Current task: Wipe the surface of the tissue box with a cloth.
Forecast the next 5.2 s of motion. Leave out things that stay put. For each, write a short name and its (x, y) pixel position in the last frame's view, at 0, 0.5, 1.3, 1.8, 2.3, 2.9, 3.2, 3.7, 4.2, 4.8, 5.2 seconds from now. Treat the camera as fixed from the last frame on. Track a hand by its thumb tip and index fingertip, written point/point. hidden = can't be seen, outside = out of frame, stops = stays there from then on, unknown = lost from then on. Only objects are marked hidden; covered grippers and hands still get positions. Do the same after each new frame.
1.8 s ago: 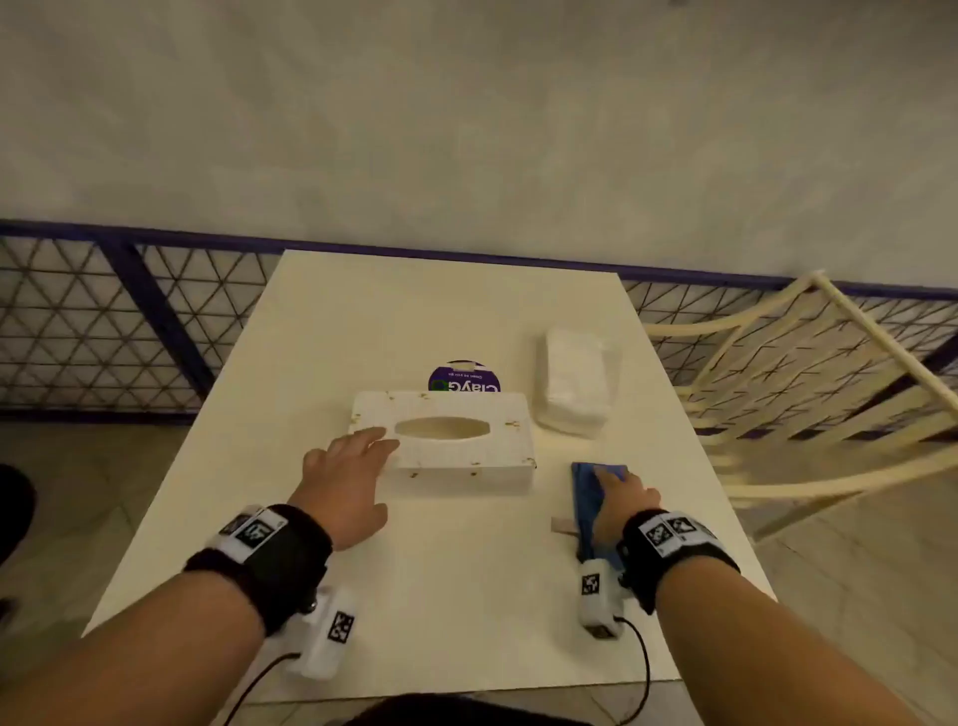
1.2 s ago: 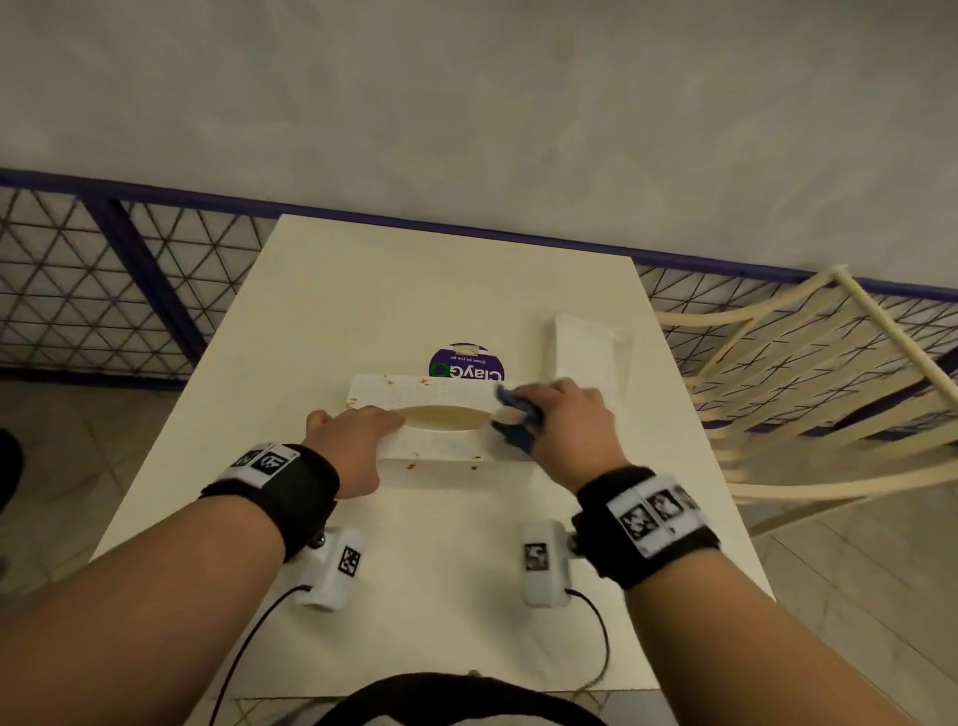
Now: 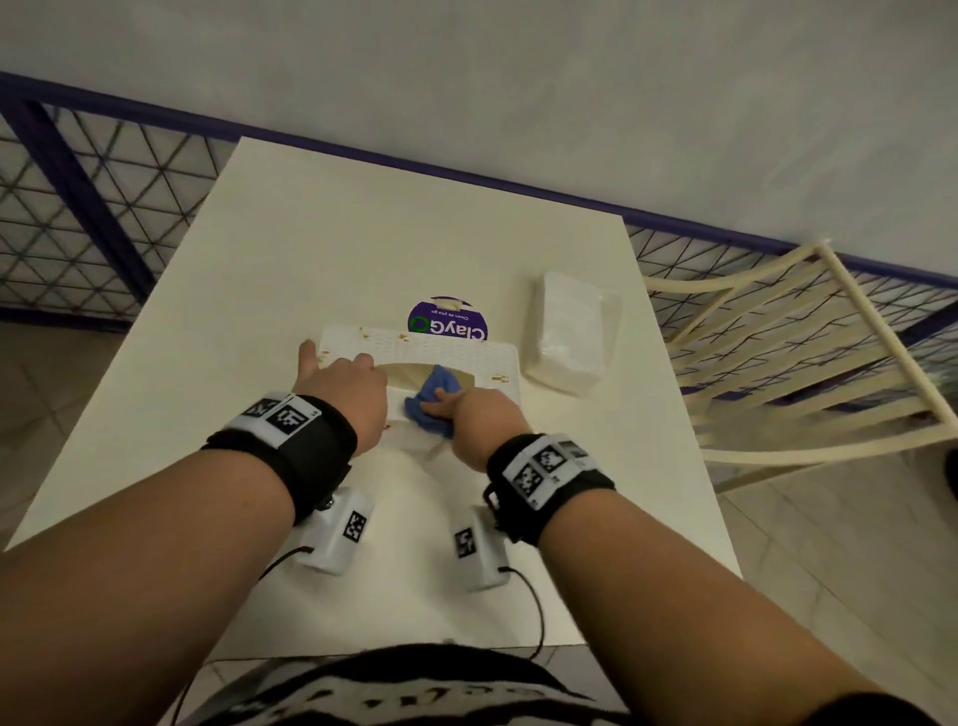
white tissue box cover: (421, 383) (405, 396) (417, 400) (421, 399) (421, 400) (438, 416) (439, 410) (432, 409) (432, 412) (441, 405) (432, 449)
blue cloth: (431, 401) (480, 419) (480, 393) (472, 384) (470, 396) (555, 433) (528, 412) (463, 333) (461, 372) (442, 463) (577, 369)
left hand: (363, 407)/(374, 388) (346, 413)/(378, 385) (398, 425)/(417, 409) (400, 424)/(413, 406) (402, 427)/(414, 406) (422, 416)/(417, 393) (433, 471)/(409, 396) (435, 474)/(408, 422) (432, 479)/(405, 422) (430, 475)/(403, 423) (388, 457)/(417, 402)
right hand: (451, 436)/(426, 399) (482, 413)/(461, 391) (456, 418)/(481, 368) (463, 401)/(493, 356) (473, 407)/(484, 353) (565, 422)/(555, 408) (533, 397)/(529, 387) (448, 358)/(469, 317) (442, 398)/(460, 350) (435, 501)/(443, 472) (586, 365)/(571, 350)

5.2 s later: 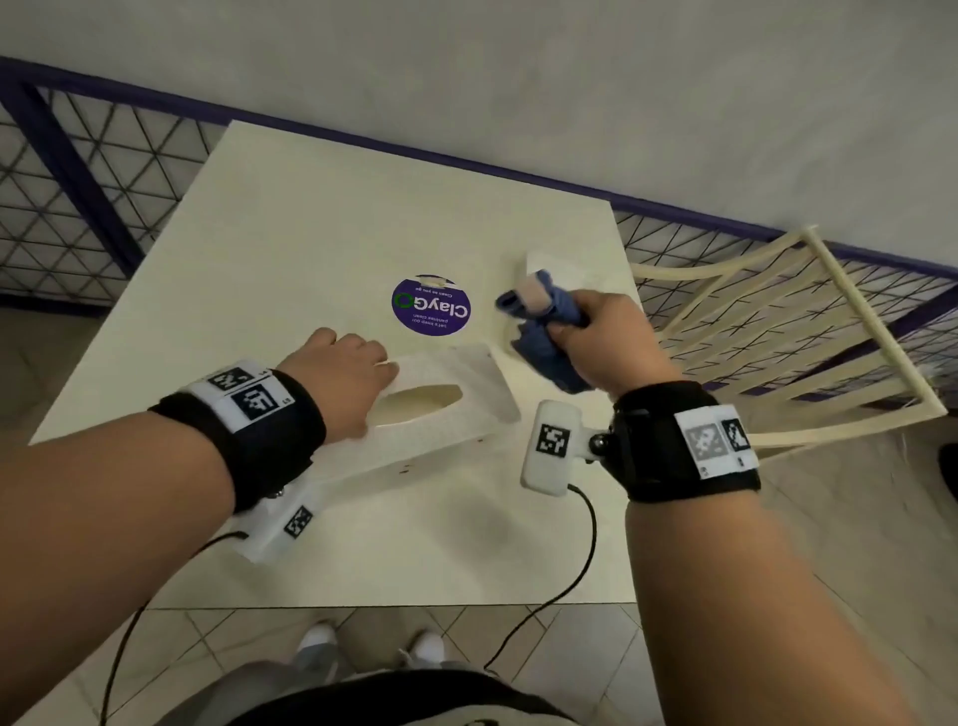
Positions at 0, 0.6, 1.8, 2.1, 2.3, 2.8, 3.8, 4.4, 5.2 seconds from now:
white tissue box cover: (407, 412) (389, 400) (392, 401) (403, 395) (391, 396) (384, 396) (395, 391) (404, 391) (391, 390)
blue cloth: (545, 329) (427, 357) (447, 355) (488, 349) (453, 359) (389, 372) (458, 389) (494, 387) (420, 342)
left hand: (364, 418)/(394, 367) (368, 444)/(385, 366) (371, 437)/(381, 362) (355, 449)/(326, 349) (340, 457)/(310, 348) (336, 462)/(307, 357) (338, 464)/(307, 357) (336, 463)/(310, 362) (343, 457)/(310, 357)
right hand: (552, 324)/(540, 311) (428, 381)/(429, 337) (439, 390)/(448, 346) (498, 345)/(486, 340) (444, 380)/(457, 353) (392, 402)/(384, 361) (478, 410)/(454, 391) (515, 412)/(499, 394) (424, 375)/(413, 330)

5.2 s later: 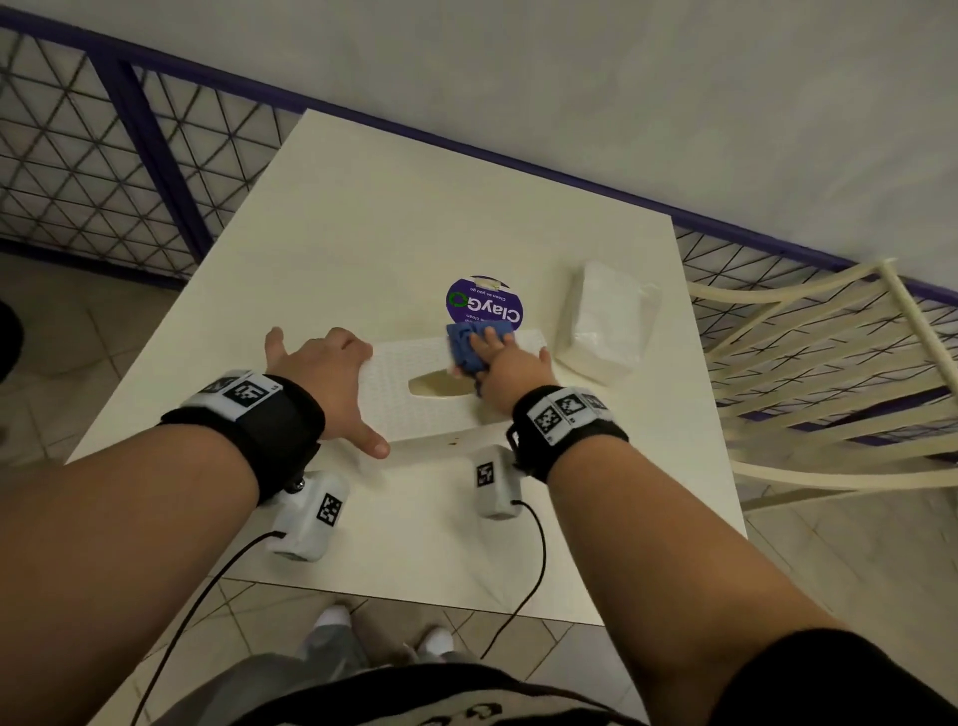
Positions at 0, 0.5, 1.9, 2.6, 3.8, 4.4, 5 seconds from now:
white tissue box cover: (446, 389) (464, 382) (509, 318) (515, 339) (497, 311) (516, 327) (532, 343)
blue cloth: (476, 344) (602, 400) (564, 285) (617, 282) (571, 299) (569, 306) (602, 356)
left hand: (396, 451)/(370, 349) (439, 418)/(481, 383) (497, 310)/(519, 273) (494, 339)/(527, 298) (503, 359)/(500, 284) (482, 373)/(505, 289) (493, 375)/(516, 296)
right hand: (478, 378)/(469, 331) (623, 379)/(611, 372) (535, 308)/(567, 257) (611, 272)/(642, 239) (541, 285)/(560, 241) (597, 276)/(612, 243) (609, 283)/(576, 312)

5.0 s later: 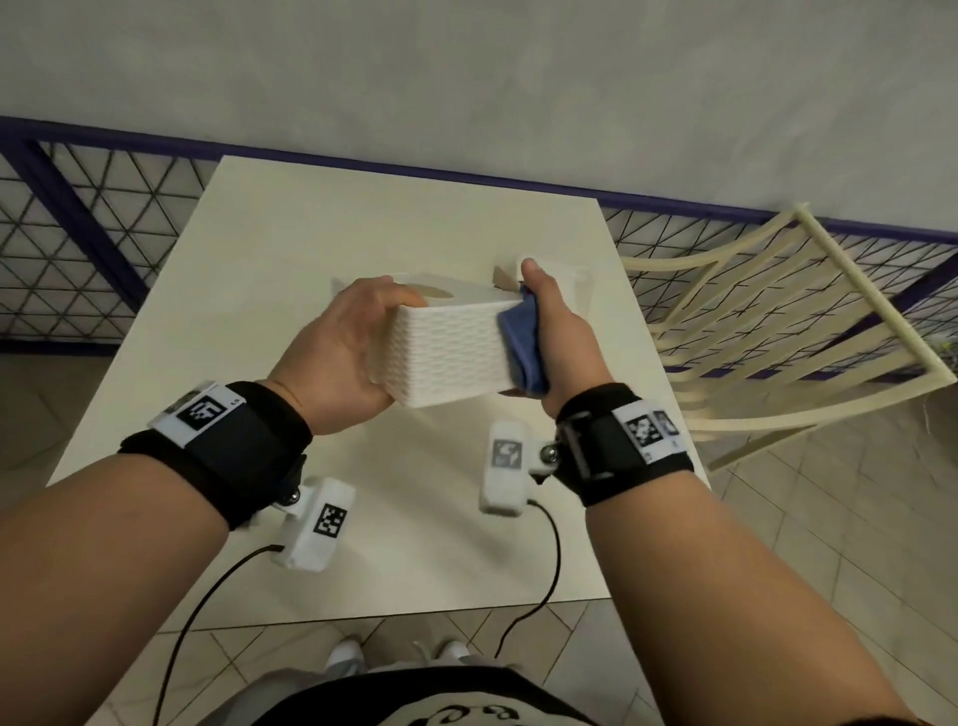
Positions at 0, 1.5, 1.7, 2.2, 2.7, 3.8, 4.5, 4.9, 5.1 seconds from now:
white tissue box cover: (446, 341) (404, 317) (443, 309) (488, 309) (425, 324) (452, 338) (414, 303) (395, 321) (417, 327)
blue cloth: (521, 341) (469, 304) (533, 293) (410, 308) (459, 319) (531, 346) (474, 299) (464, 315) (477, 321)
left hand: (415, 378)/(420, 299) (429, 371)/(404, 294) (408, 365)/(377, 276) (375, 339)/(387, 293) (413, 378)/(392, 290) (432, 396)/(456, 265) (410, 365)/(406, 281) (399, 370)/(399, 288) (391, 376)/(396, 289)
right hand: (509, 272)/(492, 305) (440, 286)/(471, 249) (507, 275)/(525, 240) (391, 323)/(391, 256) (441, 333)/(445, 273) (550, 308)/(541, 326) (459, 255)/(468, 221) (437, 287)/(475, 253) (490, 271)/(492, 250)

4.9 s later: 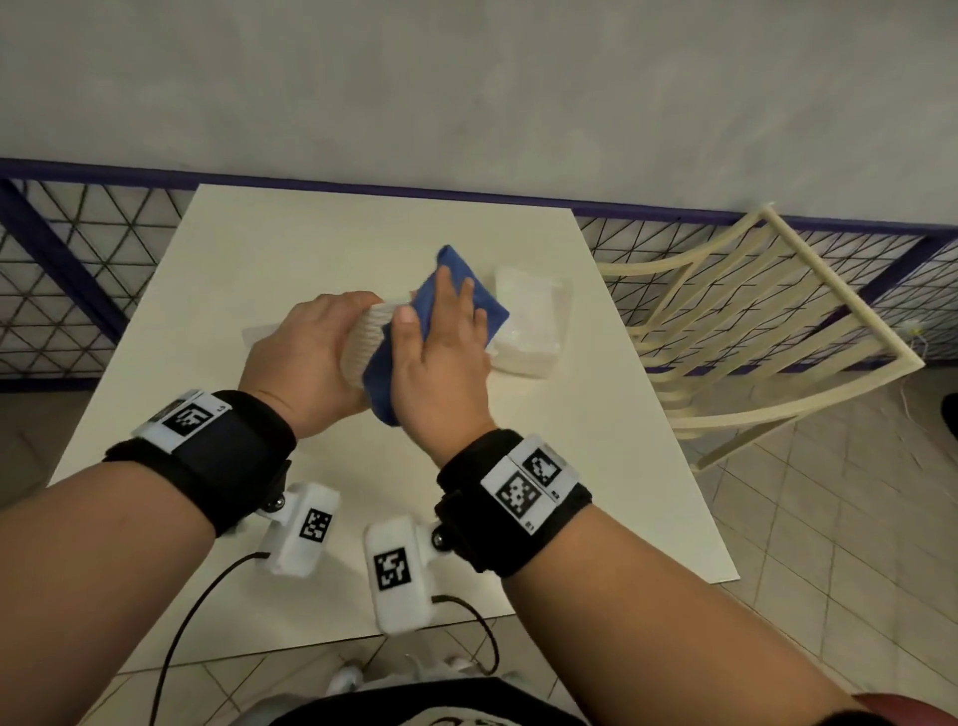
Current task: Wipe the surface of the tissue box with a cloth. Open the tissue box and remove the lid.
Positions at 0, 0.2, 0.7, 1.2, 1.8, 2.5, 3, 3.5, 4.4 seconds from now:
white tissue box cover: (374, 338) (396, 344) (407, 358) (342, 406) (359, 419) (354, 416) (356, 413) stops
blue cloth: (437, 329) (452, 335) (485, 365) (527, 463) (512, 429) stops
left hand: (381, 386)/(376, 307) (373, 393)/(373, 308) (369, 407)/(374, 325) (379, 479)/(408, 406) (370, 500)/(379, 487) (363, 551)/(376, 524) (382, 507)/(397, 462) (377, 529)/(382, 501) (385, 519)/(387, 480)
right hand: (412, 304)/(448, 268) (464, 285)/(465, 265) (486, 330)/(479, 316) (500, 436)/(514, 381) (399, 476)/(383, 375) (404, 461)/(365, 352) (404, 460)/(364, 354) (402, 453)/(375, 348) (403, 455)/(379, 353)

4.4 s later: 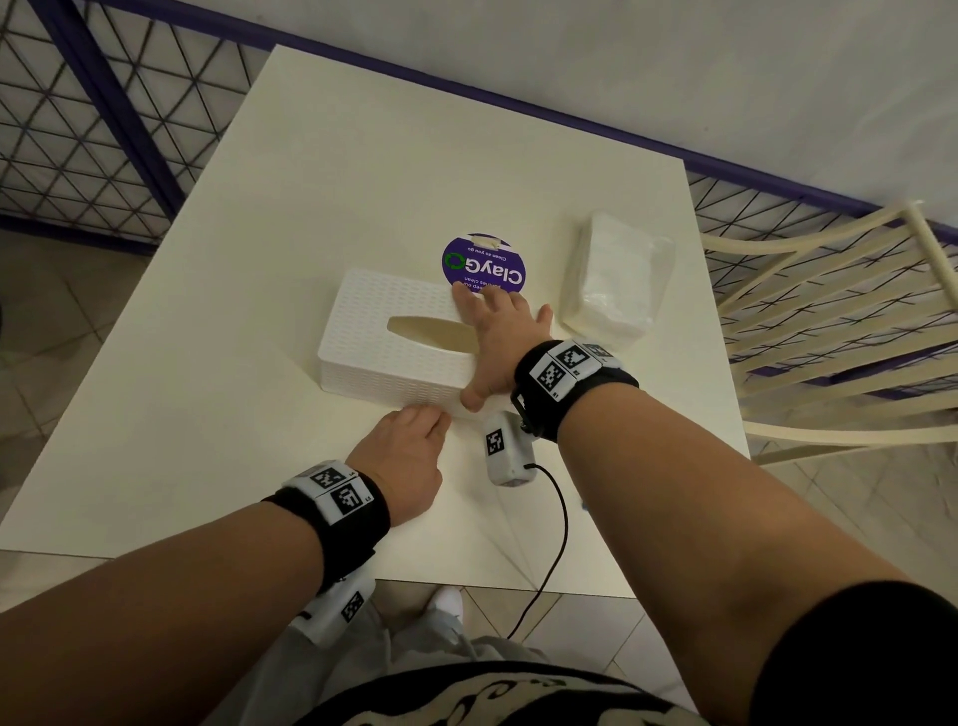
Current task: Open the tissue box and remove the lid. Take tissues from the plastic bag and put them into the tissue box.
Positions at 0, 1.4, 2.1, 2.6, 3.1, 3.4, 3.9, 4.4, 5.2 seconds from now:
white tissue box cover: (424, 343) hidden (468, 212) stops
plastic pack of tissues: (618, 278) (618, 278) (535, 281) (421, 284) (277, 314) (289, 400) (256, 403) stops
flat white tissue box base lid: hidden (433, 367) (433, 367) (437, 364) (441, 360) (475, 349) stops

